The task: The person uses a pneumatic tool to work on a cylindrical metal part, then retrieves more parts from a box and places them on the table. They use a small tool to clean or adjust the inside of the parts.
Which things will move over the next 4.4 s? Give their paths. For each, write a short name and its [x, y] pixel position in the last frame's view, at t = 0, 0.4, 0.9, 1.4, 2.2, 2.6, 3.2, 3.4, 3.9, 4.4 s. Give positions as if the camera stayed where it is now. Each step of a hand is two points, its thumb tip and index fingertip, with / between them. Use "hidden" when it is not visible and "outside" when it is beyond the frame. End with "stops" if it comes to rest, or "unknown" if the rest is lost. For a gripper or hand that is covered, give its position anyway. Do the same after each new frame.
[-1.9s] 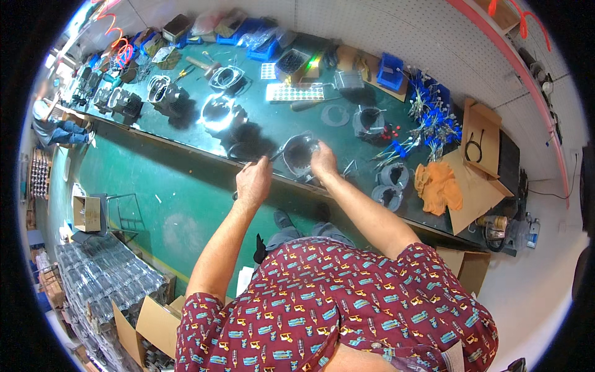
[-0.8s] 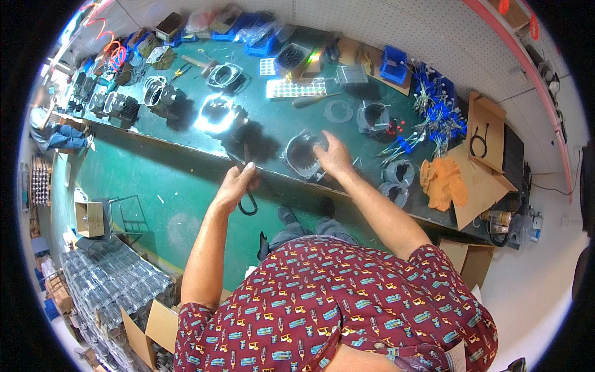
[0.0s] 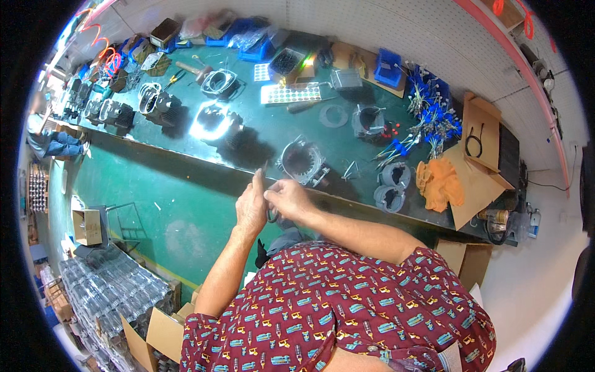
black-handled scissors: [268, 193] [262, 184] [272, 183] [279, 188] [278, 192] [231, 182] [273, 196] [228, 191] [273, 192] [271, 188]
left hand: [264, 194]/[260, 173] [262, 189]/[261, 177] [267, 181]/[262, 179] [279, 189]/[274, 187] [278, 190]/[272, 188] [231, 189]/[230, 188] [267, 190]/[261, 190] [230, 199]/[227, 194] [274, 187]/[270, 182] [276, 184]/[268, 182]
right hand: [266, 194]/[268, 197] [286, 174]/[291, 164] [314, 169]/[318, 146] [315, 167]/[316, 144] [315, 165]/[313, 143] [317, 164]/[314, 142] [317, 164]/[311, 142] [317, 161]/[308, 139] [312, 158]/[324, 136] [312, 155]/[310, 137]

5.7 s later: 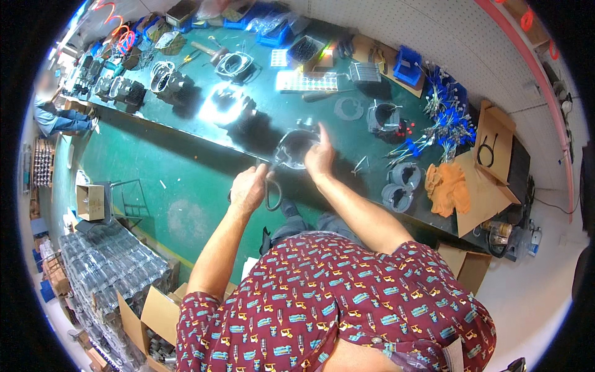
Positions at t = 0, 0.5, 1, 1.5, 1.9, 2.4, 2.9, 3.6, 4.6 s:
black-handled scissors: [265, 181] [283, 186] [237, 179] [277, 180] [275, 192] [232, 184] [278, 185] [263, 169] [264, 185]
left hand: [269, 175]/[261, 174] [288, 179]/[278, 178] [236, 177]/[232, 178] [271, 175]/[264, 176] [275, 183]/[269, 181] [239, 180]/[234, 184] [281, 174]/[274, 173] [274, 163]/[263, 162] [265, 176]/[258, 177]
right hand: [320, 146]/[322, 123] [325, 143]/[321, 122] [328, 142]/[323, 122] [325, 141]/[319, 122] [325, 140]/[317, 121] [325, 140]/[316, 122] [316, 146]/[325, 129] [320, 142]/[314, 127] [317, 137]/[310, 125]

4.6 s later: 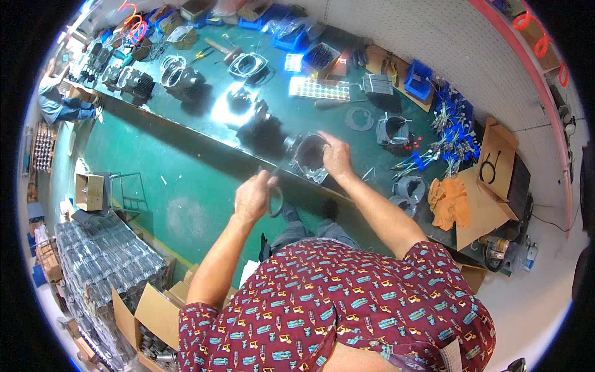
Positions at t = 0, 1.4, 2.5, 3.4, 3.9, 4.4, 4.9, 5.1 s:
cylindrical metal housing: [311, 155] [311, 152] [302, 159] [298, 152] stops
black-handled scissors: [271, 190] [270, 180] [255, 162] [271, 142] [274, 139] [271, 139] [279, 135] [276, 137]
left hand: [273, 181]/[266, 181] [273, 176]/[266, 176] [261, 169]/[252, 171] [280, 152]/[278, 140] [281, 152]/[280, 138] [281, 152]/[279, 137] [287, 151]/[287, 137] [287, 150]/[286, 137]
right hand: [327, 145]/[321, 132] [328, 145]/[321, 132] [304, 183]/[324, 142] [292, 175]/[316, 141] stops

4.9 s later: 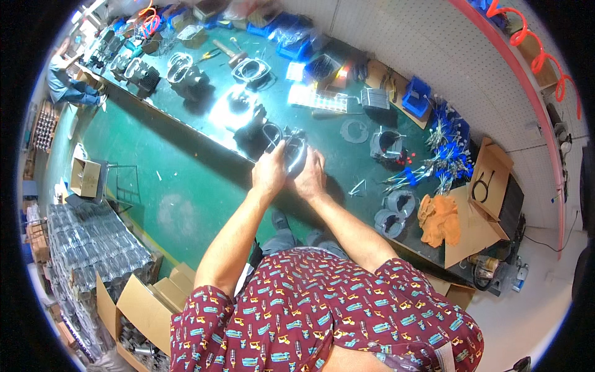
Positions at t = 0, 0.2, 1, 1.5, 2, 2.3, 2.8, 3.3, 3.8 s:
cylindrical metal housing: [294, 153] [292, 153] [290, 154] [291, 153] [288, 152] [291, 152] [290, 152] [303, 168] [304, 168]
left hand: [281, 155]/[282, 142] [281, 155]/[281, 142] [280, 155]/[280, 143] [284, 158]/[283, 144] [283, 156]/[280, 144] [288, 159]/[287, 145] [285, 155]/[283, 145] [282, 162]/[280, 148] [275, 153]/[272, 134]
right hand: [284, 176]/[310, 144] [282, 176]/[307, 144] [282, 176]/[305, 143] [286, 174]/[305, 142] [285, 175]/[303, 142] [288, 171]/[307, 141] [283, 174]/[305, 142] [305, 190]/[327, 168] [319, 155]/[317, 144]

